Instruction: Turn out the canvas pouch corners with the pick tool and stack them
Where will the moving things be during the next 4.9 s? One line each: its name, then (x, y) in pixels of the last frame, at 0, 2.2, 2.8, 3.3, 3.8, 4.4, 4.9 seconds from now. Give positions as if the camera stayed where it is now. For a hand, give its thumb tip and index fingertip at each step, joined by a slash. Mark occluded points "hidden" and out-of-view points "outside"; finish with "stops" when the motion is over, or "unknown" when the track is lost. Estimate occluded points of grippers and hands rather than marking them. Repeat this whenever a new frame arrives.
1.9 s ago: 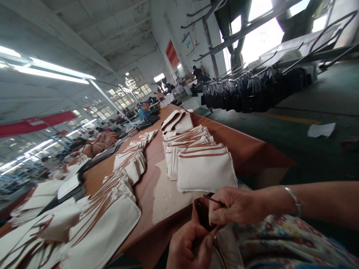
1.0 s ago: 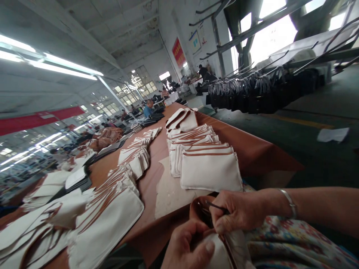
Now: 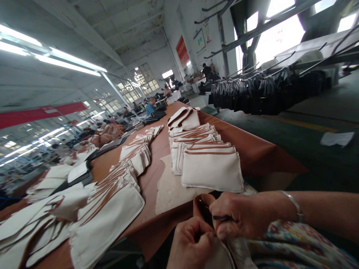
metal pick tool with red handle: (223, 218) (208, 123) (211, 148) (209, 170) (210, 193) (224, 198) (224, 175)
cream canvas pouch with brown trim: (223, 245) (175, 116) stops
cream canvas pouch with brown trim: (212, 171) (210, 166) (206, 172) (200, 183) (206, 236) (235, 262) (224, 217)
left hand: (208, 238)/(211, 244) (211, 164)/(211, 155) unknown
right hand: (221, 243)/(231, 234) (200, 131)/(200, 132) (211, 156)/(210, 151) (200, 186)/(187, 184) (204, 205)/(202, 202) (219, 215)/(219, 215) (219, 195)/(214, 194)

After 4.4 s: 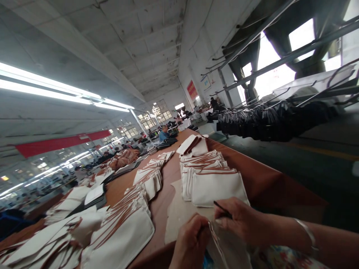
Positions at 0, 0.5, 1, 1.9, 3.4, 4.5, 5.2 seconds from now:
metal pick tool with red handle: (224, 211) (226, 194) (225, 183) (221, 185) (219, 193) (216, 175) (200, 199)
cream canvas pouch with brown trim: (227, 249) (223, 226) (221, 204) (221, 210) (217, 207) (212, 201) (207, 214)
left hand: (210, 225)/(210, 238) (213, 209)/(212, 220) (215, 193)/(216, 204) (217, 200)/(216, 206) (213, 197)/(208, 210) unknown
right hand: (221, 224)/(220, 225) (221, 210)/(218, 210) (219, 192)/(219, 195) (219, 199)/(215, 198) (213, 199)/(220, 202) (210, 186)/(213, 188) (197, 224)/(199, 212)

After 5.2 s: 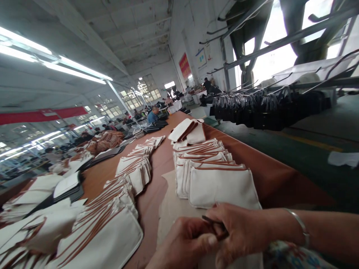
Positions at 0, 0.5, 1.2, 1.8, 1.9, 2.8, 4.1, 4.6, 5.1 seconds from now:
metal pick tool with red handle: (215, 223) (214, 207) (218, 209) (220, 199) (220, 201) (218, 206) (223, 205) (225, 209) (228, 213)
cream canvas pouch with brown trim: (236, 260) (213, 250) (218, 248) (222, 248) (223, 248) (224, 251) (226, 252) (224, 257) (233, 254)
left hand: (221, 239)/(224, 255) (204, 249)/(196, 245) (219, 233)/(211, 242) (219, 230)/(216, 242) (218, 231)/(214, 242) (216, 229)/(212, 239) (212, 225)/(211, 245) (220, 229)/(213, 247) (222, 239)/(218, 252)
right hand: outside/(215, 245) (211, 234)/(209, 230) (221, 228)/(213, 227) (219, 221)/(216, 221) (217, 227)/(216, 221) (223, 228)/(217, 228) (221, 237)/(217, 233) (233, 251)/(225, 244) (226, 236)/(235, 241)

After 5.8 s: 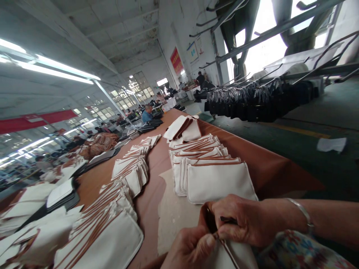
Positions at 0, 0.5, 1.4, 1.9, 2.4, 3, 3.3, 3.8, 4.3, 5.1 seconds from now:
metal pick tool with red handle: (229, 220) hidden hidden hidden (247, 151) (250, 171) (251, 175) (256, 193) (274, 256) outside
cream canvas pouch with brown trim: (229, 253) (231, 255) (191, 231) (163, 169) (175, 124) stops
cream canvas pouch with brown trim: (220, 182) (220, 182) (220, 182) (220, 182) (220, 182) (222, 184) (222, 193) (237, 232) outside hidden
left hand: (214, 236)/(217, 259) (221, 267)/outside unknown
right hand: (224, 238)/(226, 240) (224, 251)/(231, 251) (201, 257)/(193, 240) (179, 135)/(179, 135) (237, 157)/(240, 157) (241, 172)/(238, 175) (231, 157)/(233, 168) (231, 167)/(230, 168) outside unknown

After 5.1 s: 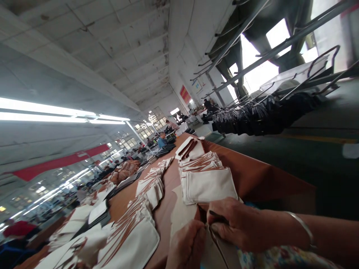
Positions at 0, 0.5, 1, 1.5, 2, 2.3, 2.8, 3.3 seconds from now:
metal pick tool with red handle: (219, 217) (222, 202) (215, 207) (217, 214) (216, 211) (214, 203) (212, 185) (214, 186)
cream canvas pouch with brown trim: (218, 250) (225, 247) (224, 255) outside outside (222, 252) (216, 216) (215, 203)
right hand: (216, 231)/(214, 232) (216, 221)/(215, 223) (210, 239)/(212, 233) (218, 263)/(213, 243) (218, 250)/(214, 238) (218, 230)/(213, 227) (210, 201)/(210, 197) (212, 186)/(224, 200)

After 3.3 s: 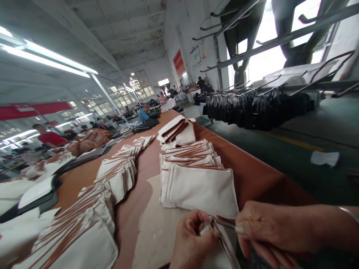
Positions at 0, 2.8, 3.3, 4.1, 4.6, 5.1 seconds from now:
metal pick tool with red handle: (229, 222) (241, 234) (244, 237) (235, 210) (251, 250) (249, 237)
cream canvas pouch with brown trim: (222, 248) (246, 256) (246, 257) (244, 257) (239, 257) (244, 263)
left hand: (217, 234)/(211, 229) (235, 235)/(233, 246) unknown
right hand: (230, 227)/(250, 261) (261, 250)/(256, 251) (268, 255)/(263, 255) (239, 236)/(233, 230) (242, 238)/(240, 243) (248, 248)/(240, 247)

